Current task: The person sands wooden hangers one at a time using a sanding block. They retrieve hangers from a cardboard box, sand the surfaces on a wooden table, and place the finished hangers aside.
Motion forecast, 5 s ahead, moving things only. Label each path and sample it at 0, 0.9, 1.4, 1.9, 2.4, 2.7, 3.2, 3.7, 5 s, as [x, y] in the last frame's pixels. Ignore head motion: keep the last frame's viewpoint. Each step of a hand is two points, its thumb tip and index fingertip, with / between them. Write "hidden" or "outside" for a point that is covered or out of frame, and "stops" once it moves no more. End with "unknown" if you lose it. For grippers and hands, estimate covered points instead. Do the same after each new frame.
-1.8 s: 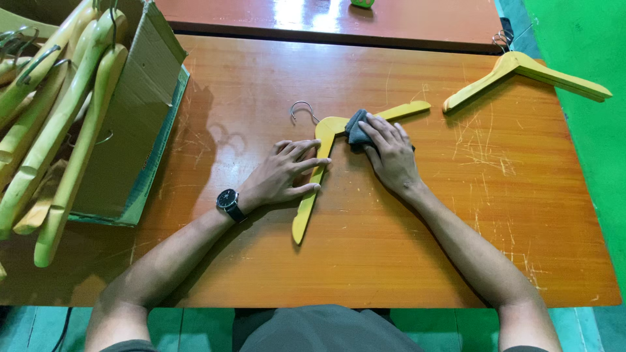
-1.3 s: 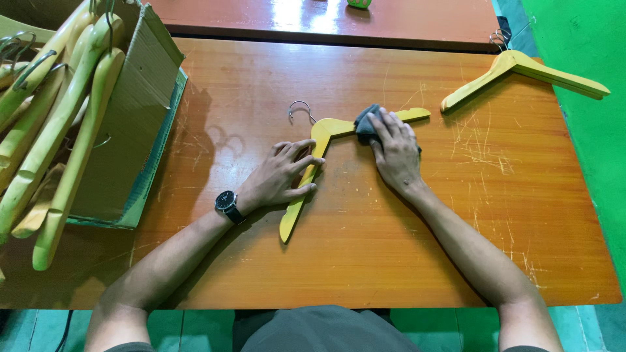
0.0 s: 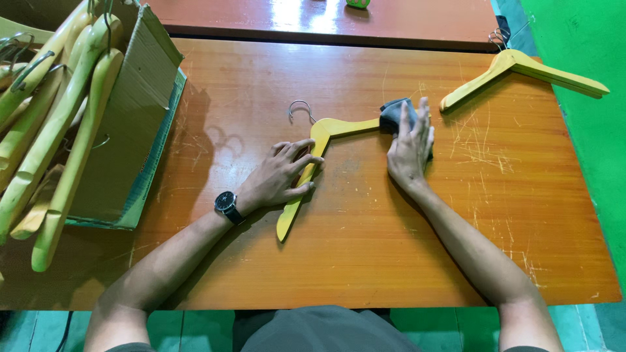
dark gray sanding pad: [399, 117] [416, 117] [394, 119] [368, 129] [365, 130] [360, 132] [371, 129] [363, 131] [358, 136]
right hand: [402, 136]/[404, 102] [413, 132]/[412, 102] [393, 133]/[395, 107] [373, 146]/[366, 120] [371, 146]/[364, 120] [367, 151]/[360, 126] [368, 144]/[371, 115] [367, 142]/[362, 123] [360, 148]/[357, 129]

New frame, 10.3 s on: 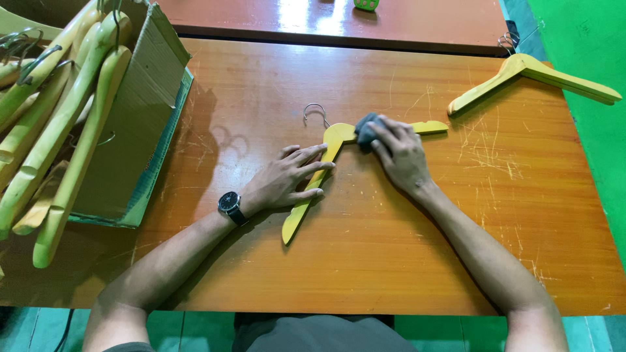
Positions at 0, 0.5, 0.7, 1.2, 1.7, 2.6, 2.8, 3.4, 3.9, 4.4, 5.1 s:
dark gray sanding pad: [371, 132] [397, 125] [377, 130] [402, 123] [396, 125] [369, 133] [374, 131] [369, 134] [360, 140] [347, 148] [304, 228]
left hand: [323, 194]/[332, 165] [324, 193]/[332, 165] [324, 193]/[333, 164] [324, 194]/[332, 165] [324, 194]/[332, 165] [323, 195]/[331, 166] [322, 195]/[330, 166] [323, 195]/[331, 165] [323, 197]/[321, 157] [320, 192]/[327, 153] [305, 159]/[307, 147]
right hand: [373, 144]/[371, 124] [396, 133]/[401, 114] [380, 143]/[378, 122] [400, 132]/[401, 110] [396, 133]/[389, 116] [372, 148]/[364, 134] [378, 143]/[371, 129] [371, 147]/[361, 132] [364, 158]/[355, 141] [355, 167]/[348, 144] [320, 246]/[302, 236]

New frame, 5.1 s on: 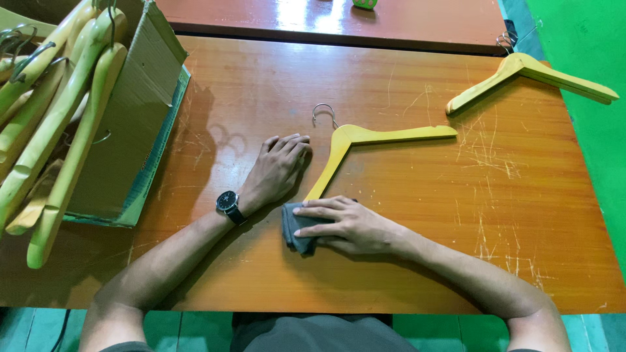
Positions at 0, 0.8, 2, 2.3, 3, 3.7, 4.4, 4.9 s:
dark gray sanding pad: [303, 228] [357, 141] [351, 141] [353, 141] [349, 149] [359, 150] [356, 148] [350, 147]
left hand: [304, 159]/[306, 147] [309, 168]/[308, 149] [315, 178]/[314, 160] [314, 181]/[314, 165] [318, 185]/[317, 169] [316, 186]/[312, 172] [200, 217]/[190, 220] [182, 222]/[177, 227]
right hand: [319, 246]/[301, 236] [361, 157]/[357, 137] [356, 159]/[352, 140] [357, 156]/[353, 136] [357, 168]/[350, 148] [362, 165]/[357, 144] [360, 165]/[354, 145] [355, 164]/[348, 144]

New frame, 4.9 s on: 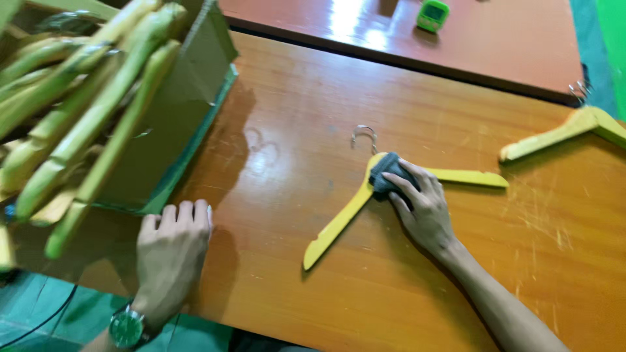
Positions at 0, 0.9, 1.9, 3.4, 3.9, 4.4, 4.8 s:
dark gray sanding pad: [390, 176] [372, 190] [358, 211] [369, 194] [356, 210] [368, 194] [358, 204]
left hand: [203, 222]/[197, 226] [342, 247]/[347, 199] [327, 204]/[328, 178] stops
right hand: [392, 195]/[389, 173] [377, 215]/[367, 192] [366, 235]/[352, 212] [374, 218]/[367, 193] [365, 233]/[354, 210] [372, 219]/[367, 193] [365, 232]/[356, 206]

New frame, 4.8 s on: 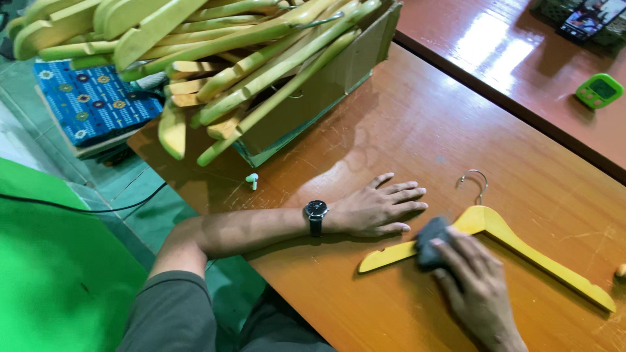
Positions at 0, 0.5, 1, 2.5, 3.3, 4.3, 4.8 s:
yellow wooden hanger: [482, 220] [482, 220] [482, 220] [489, 200] outside outside outside
dark gray sanding pad: [435, 243] [414, 250] [429, 246] [423, 271] [415, 283] stops
left hand: [406, 232]/[422, 206] [405, 226]/[422, 204] [405, 222]/[421, 205] [410, 242]/[443, 224] [597, 247]/outside outside outside
right hand: [436, 273]/[439, 244] [421, 277]/[420, 247] [430, 273]/[432, 245] [434, 293]/[433, 263] outside outside outside

